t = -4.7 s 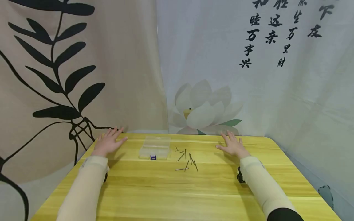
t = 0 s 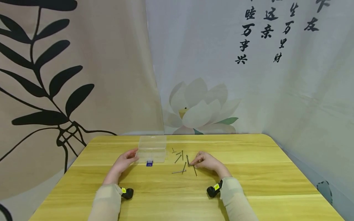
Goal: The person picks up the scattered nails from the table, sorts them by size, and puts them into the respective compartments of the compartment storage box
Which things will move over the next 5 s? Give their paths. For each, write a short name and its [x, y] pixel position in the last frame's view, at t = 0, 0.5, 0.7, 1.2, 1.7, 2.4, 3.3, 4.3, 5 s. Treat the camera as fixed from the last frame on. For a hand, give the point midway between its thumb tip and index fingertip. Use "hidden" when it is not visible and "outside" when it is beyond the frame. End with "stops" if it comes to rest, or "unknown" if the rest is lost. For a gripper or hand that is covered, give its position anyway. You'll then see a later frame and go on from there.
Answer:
long steel nail: [195, 171] [193, 171] [193, 171] [192, 171] [193, 172] [190, 168] [203, 142] [189, 136] [176, 136]
right hand: [190, 165] [190, 165] [190, 164] [190, 166] [191, 166] [192, 164] [204, 142] [191, 136] [177, 134]

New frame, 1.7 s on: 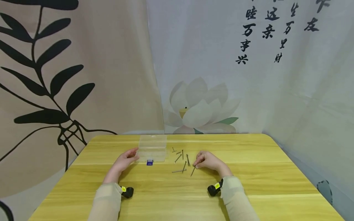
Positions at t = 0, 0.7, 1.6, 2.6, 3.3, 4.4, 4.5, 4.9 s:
long steel nail: [193, 171] [190, 167] [203, 141] [190, 135] [176, 135] [161, 141] [160, 142] [158, 149]
right hand: [191, 165] [192, 163] [205, 142] [191, 136] [178, 134] [163, 140] [162, 141] [161, 147]

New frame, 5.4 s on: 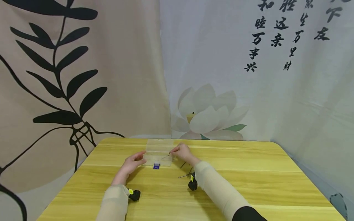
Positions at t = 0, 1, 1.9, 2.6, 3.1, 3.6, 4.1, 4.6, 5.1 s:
long steel nail: [195, 165] [195, 165] [196, 167] [193, 167] [192, 165] [194, 155] [195, 145] [193, 142] [183, 146]
right hand: [167, 153] [191, 157] [190, 160] [191, 161] [192, 159] [195, 151] [197, 141] [195, 139] [185, 143]

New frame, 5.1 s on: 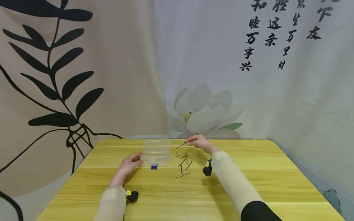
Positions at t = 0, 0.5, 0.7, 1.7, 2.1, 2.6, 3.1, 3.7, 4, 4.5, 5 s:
long steel nail: [180, 145] [171, 147] [169, 149] [162, 157] [162, 158] [162, 158] [162, 158] hidden hidden hidden hidden
long steel nail: [189, 166] [189, 166] [189, 166] [189, 166] [189, 166] [189, 166] [189, 166] [188, 166] [188, 167] [190, 167] [188, 157]
right hand: [183, 142] [173, 143] [170, 146] [164, 153] [169, 149] [183, 151] [189, 159] [187, 161] [187, 162] [187, 162] [189, 156]

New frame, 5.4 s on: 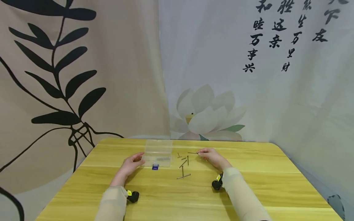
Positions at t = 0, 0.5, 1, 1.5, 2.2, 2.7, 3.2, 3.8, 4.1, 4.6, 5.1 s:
long steel nail: [193, 153] [191, 149] [190, 141] [184, 142] [167, 144] [165, 150] [165, 154] stops
right hand: [194, 154] [194, 149] [192, 141] [185, 142] [170, 142] [167, 148] [165, 152] [171, 147] [179, 147] [187, 149] [187, 154]

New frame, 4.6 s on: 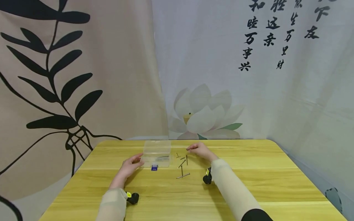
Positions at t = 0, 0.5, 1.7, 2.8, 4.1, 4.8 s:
long steel nail: [187, 160] [187, 160] [188, 162] [184, 162] [190, 142] [188, 139]
right hand: [185, 150] [185, 155] [185, 158] [185, 158] [192, 141] [190, 137]

